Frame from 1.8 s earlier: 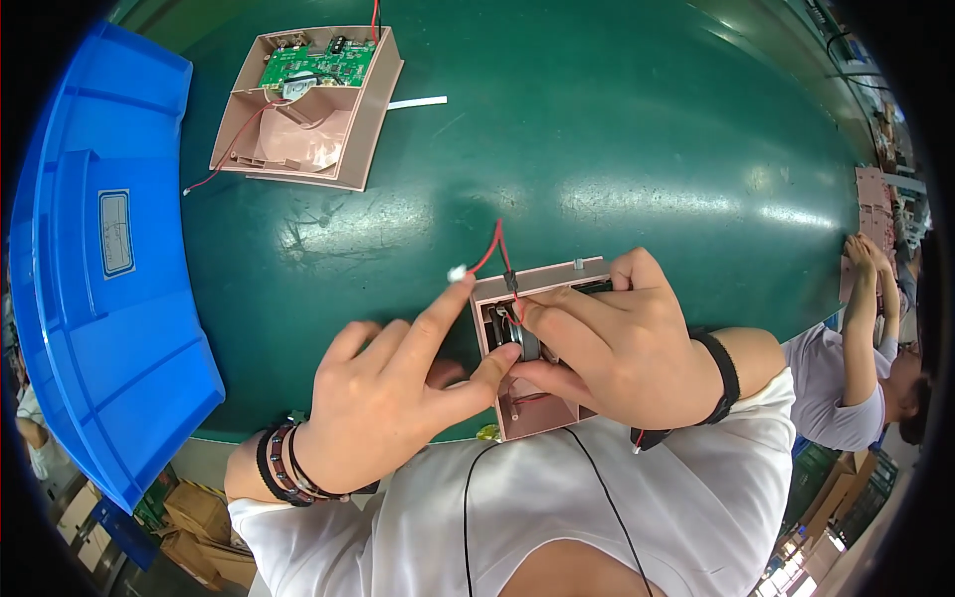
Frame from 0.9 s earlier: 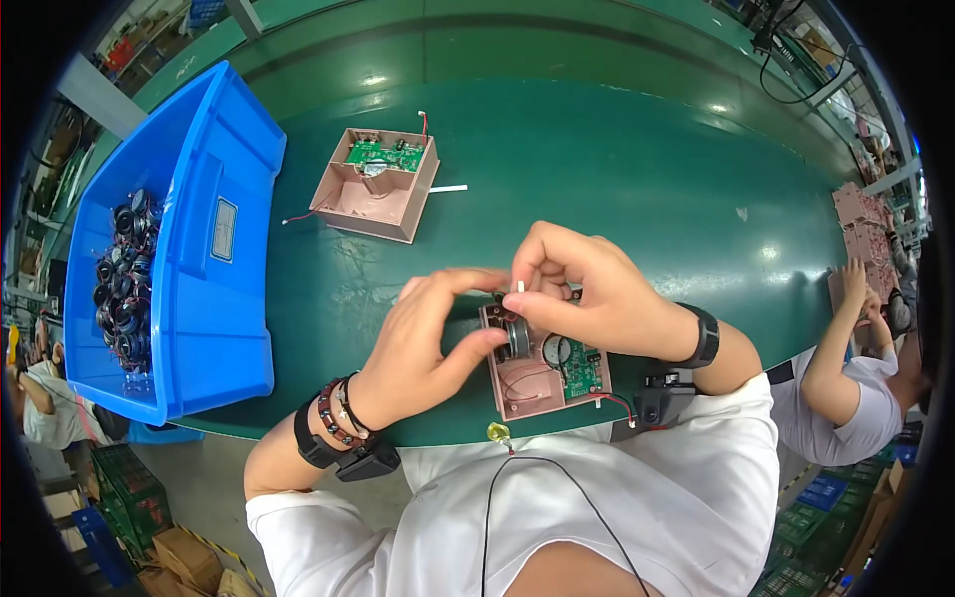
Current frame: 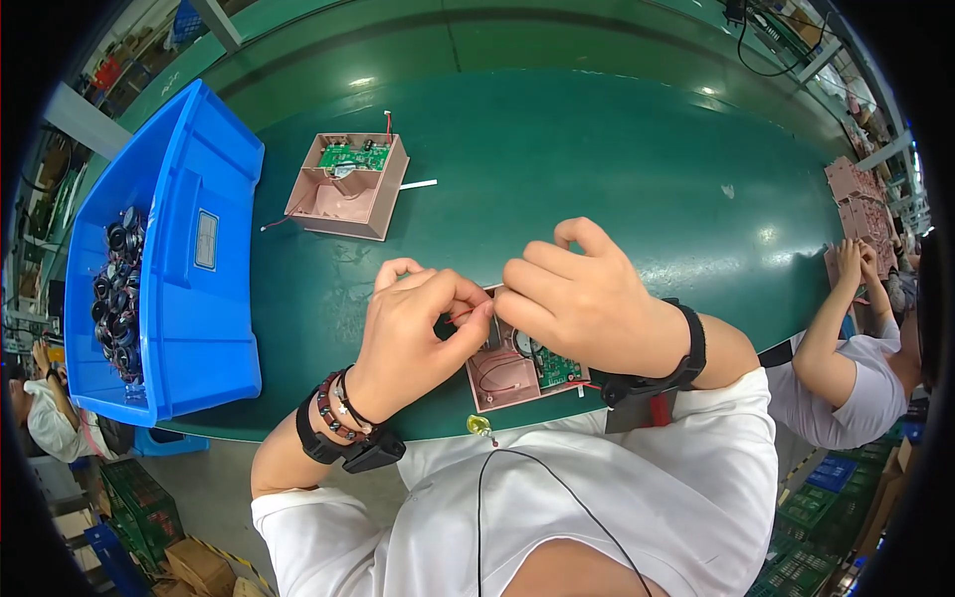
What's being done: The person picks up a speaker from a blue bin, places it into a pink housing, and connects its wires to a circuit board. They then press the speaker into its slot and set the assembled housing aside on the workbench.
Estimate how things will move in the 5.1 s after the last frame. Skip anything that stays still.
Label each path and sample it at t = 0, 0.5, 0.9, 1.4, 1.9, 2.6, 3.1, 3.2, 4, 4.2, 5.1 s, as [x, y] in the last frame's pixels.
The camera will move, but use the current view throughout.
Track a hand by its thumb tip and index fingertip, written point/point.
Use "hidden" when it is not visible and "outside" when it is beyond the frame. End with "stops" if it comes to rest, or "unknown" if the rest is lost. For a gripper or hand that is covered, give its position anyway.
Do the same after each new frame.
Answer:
pink housing with circuit board: [527, 346] [526, 342] [523, 346] [522, 348] [520, 345] [520, 345] [519, 343] [519, 343] [518, 344] [515, 343] [593, 220]
round speaker with wires: hidden hidden [489, 326] [490, 328] [490, 331] [489, 335] [490, 327] [489, 328] [490, 328] [486, 329] [585, 206]
left hand: [480, 312]/[472, 311] [500, 331]/[483, 317] [481, 333]/[470, 290] [476, 333]/[466, 292] [487, 340]/[493, 316] [475, 329]/[482, 314] [479, 331]/[471, 278] [486, 341]/[468, 267] [491, 353]/[478, 279] [492, 351]/[478, 283] [228, 399]/[223, 373]
right hand: [525, 311]/[521, 302] [528, 312]/[529, 313] [540, 306]/[540, 298] [539, 306]/[539, 297] [545, 296]/[541, 288] [544, 333]/[543, 333] [545, 309]/[545, 301] [545, 305]/[545, 299] [542, 311]/[542, 305] [536, 305]/[540, 300] [599, 277]/[604, 257]

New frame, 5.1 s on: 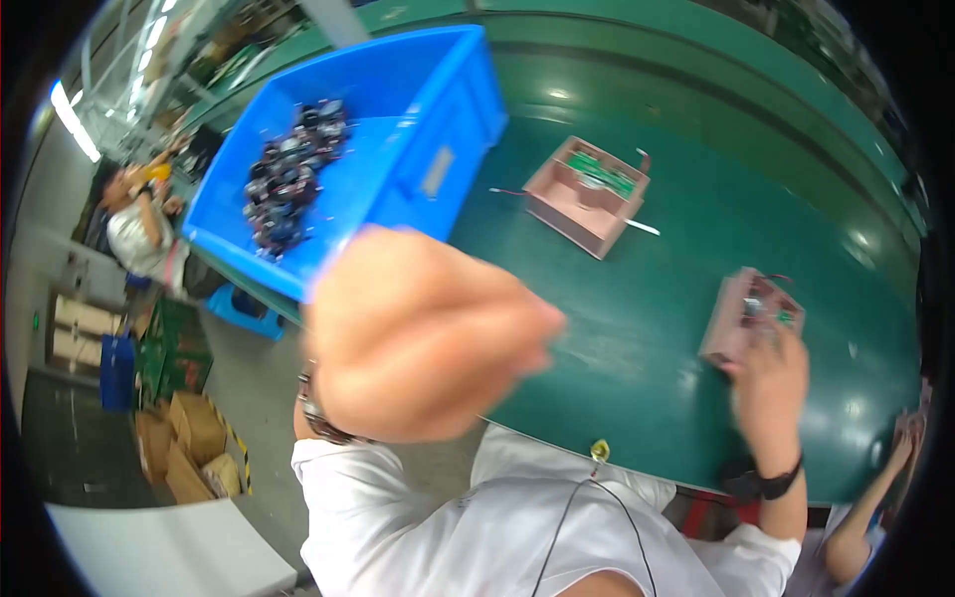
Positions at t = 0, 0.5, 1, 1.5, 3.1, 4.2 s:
pink housing with circuit board: [754, 322] [867, 291] [867, 291] [867, 291] [867, 291] hidden
pink housing with circuit board: [586, 196] [586, 196] [586, 196] [586, 196] [658, 347] [666, 360]
round speaker with wires: hidden hidden hidden [379, 91] [754, 290] [673, 319]
left hand: [514, 331]/[524, 305] [360, 115]/[356, 112] [433, 188]/[437, 180] [338, 50]/[335, 57] [590, 382]/[603, 375] [607, 356]/[608, 342]
right hand: [736, 373]/[748, 358] [675, 347]/[675, 337] [673, 343]/[676, 341] [658, 331]/[663, 330] [751, 292]/[744, 250] [661, 343]/[687, 291]

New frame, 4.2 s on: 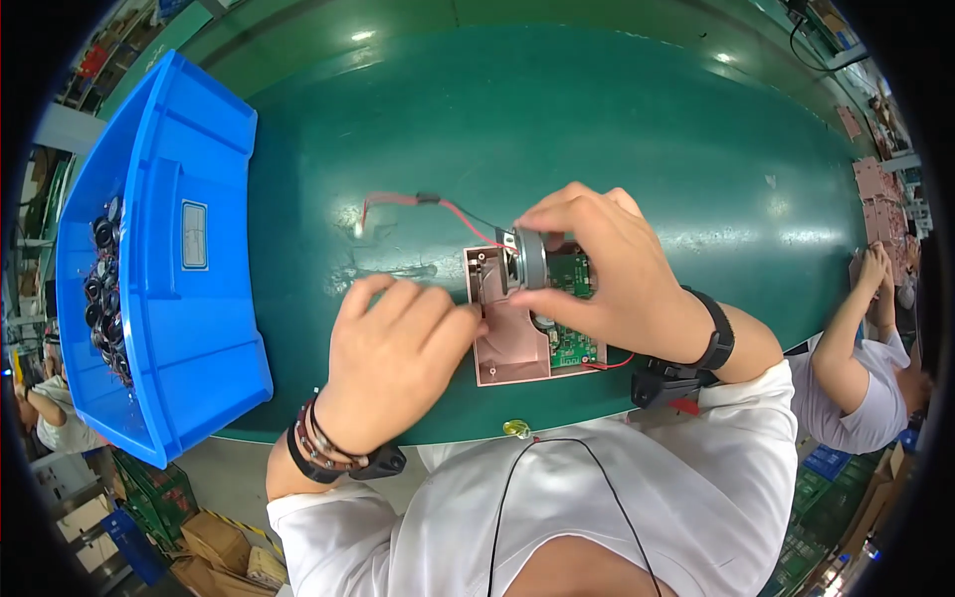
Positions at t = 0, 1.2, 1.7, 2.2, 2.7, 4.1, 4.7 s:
pink housing with circuit board: [537, 313] [522, 311] [525, 312] [518, 299] [524, 311] [528, 331] [534, 328]
round speaker with wires: [525, 260] [505, 295] [506, 298] [494, 285] [499, 295] [486, 319] [499, 310]
left hand: [467, 333]/[459, 319] [462, 366]/[475, 323] [434, 352]/[484, 306] [429, 320]/[467, 297] [451, 338]/[474, 301] [459, 303]/[448, 269] [491, 276]/[488, 271]
right hand: [524, 293]/[527, 220] [513, 335]/[514, 272] [515, 333]/[512, 273] [513, 330]/[506, 273] [520, 323]/[505, 276] [488, 219]/[466, 194] [544, 226]/[539, 219]

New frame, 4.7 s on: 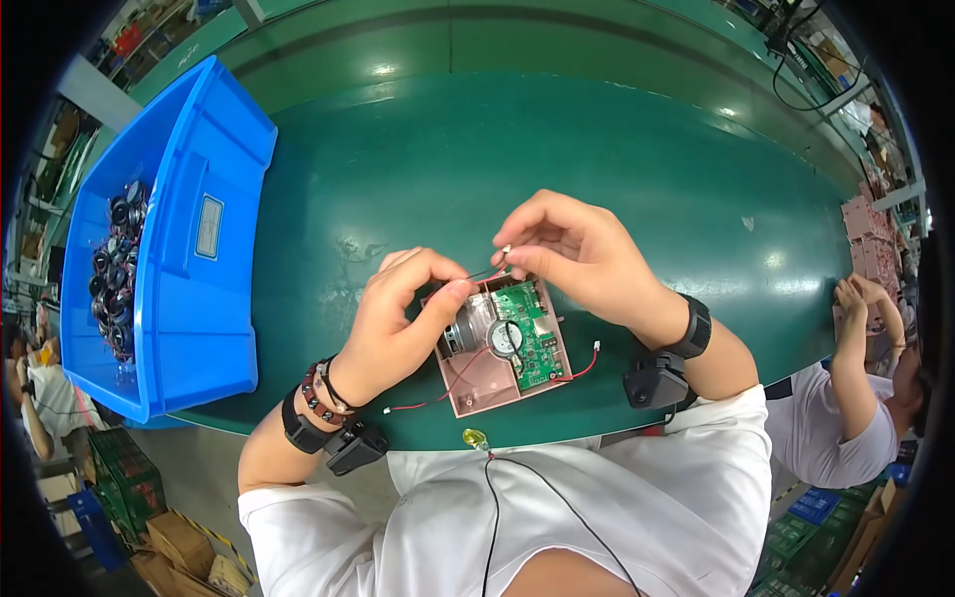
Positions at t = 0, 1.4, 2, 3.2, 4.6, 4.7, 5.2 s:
left hand: [465, 295]/[463, 291] [461, 299]/[465, 298] [466, 294]/[466, 287] [474, 281]/[473, 257] [470, 275]/[470, 247] [462, 270]/[461, 239] [422, 268]/[426, 220]
right hand: [511, 251]/[508, 244] [502, 299]/[506, 294] [502, 312]/[499, 299] [518, 305]/[522, 294] [510, 297]/[514, 282] [512, 297]/[519, 280] [499, 406]/[506, 398]

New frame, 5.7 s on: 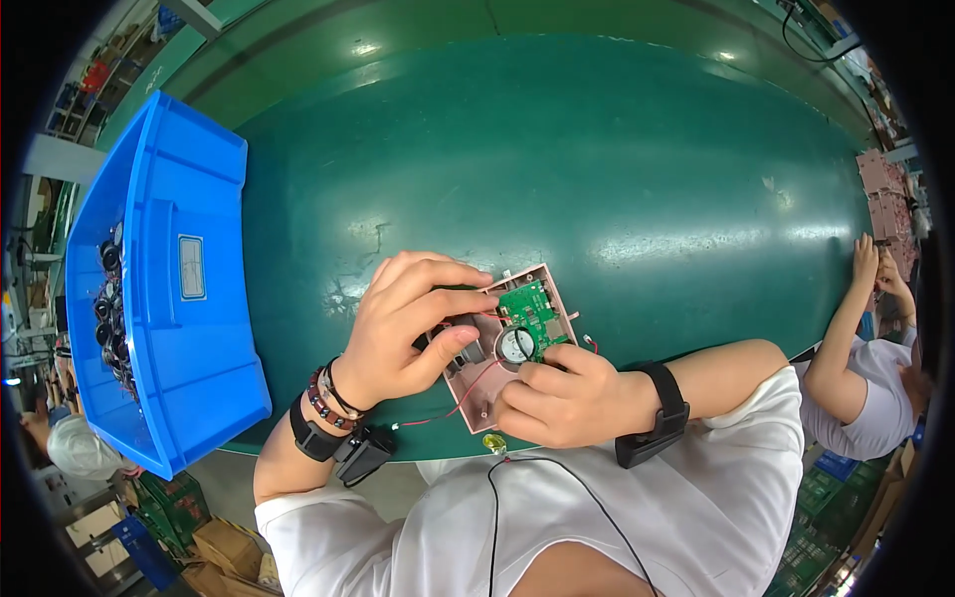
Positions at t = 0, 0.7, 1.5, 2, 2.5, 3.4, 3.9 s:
pink housing with circuit board: [504, 346] [509, 323] [575, 255] [575, 253] stops
round speaker with wires: [467, 348] [472, 313] [528, 230] [535, 231] [535, 231] [535, 231] [528, 224]
left hand: [476, 343]/[483, 286] [450, 322]/[438, 283] [526, 183]/[526, 159] [545, 202]/[542, 194] [546, 199]/[540, 190] [547, 188]/[541, 185] [528, 196]/[529, 171]
right hand: [518, 404]/[523, 405] [523, 389]/[529, 388] [563, 203]/[575, 183] [575, 195]/[584, 189] [577, 196]/[583, 192] [572, 196]/[580, 190] [585, 189]/[591, 171]

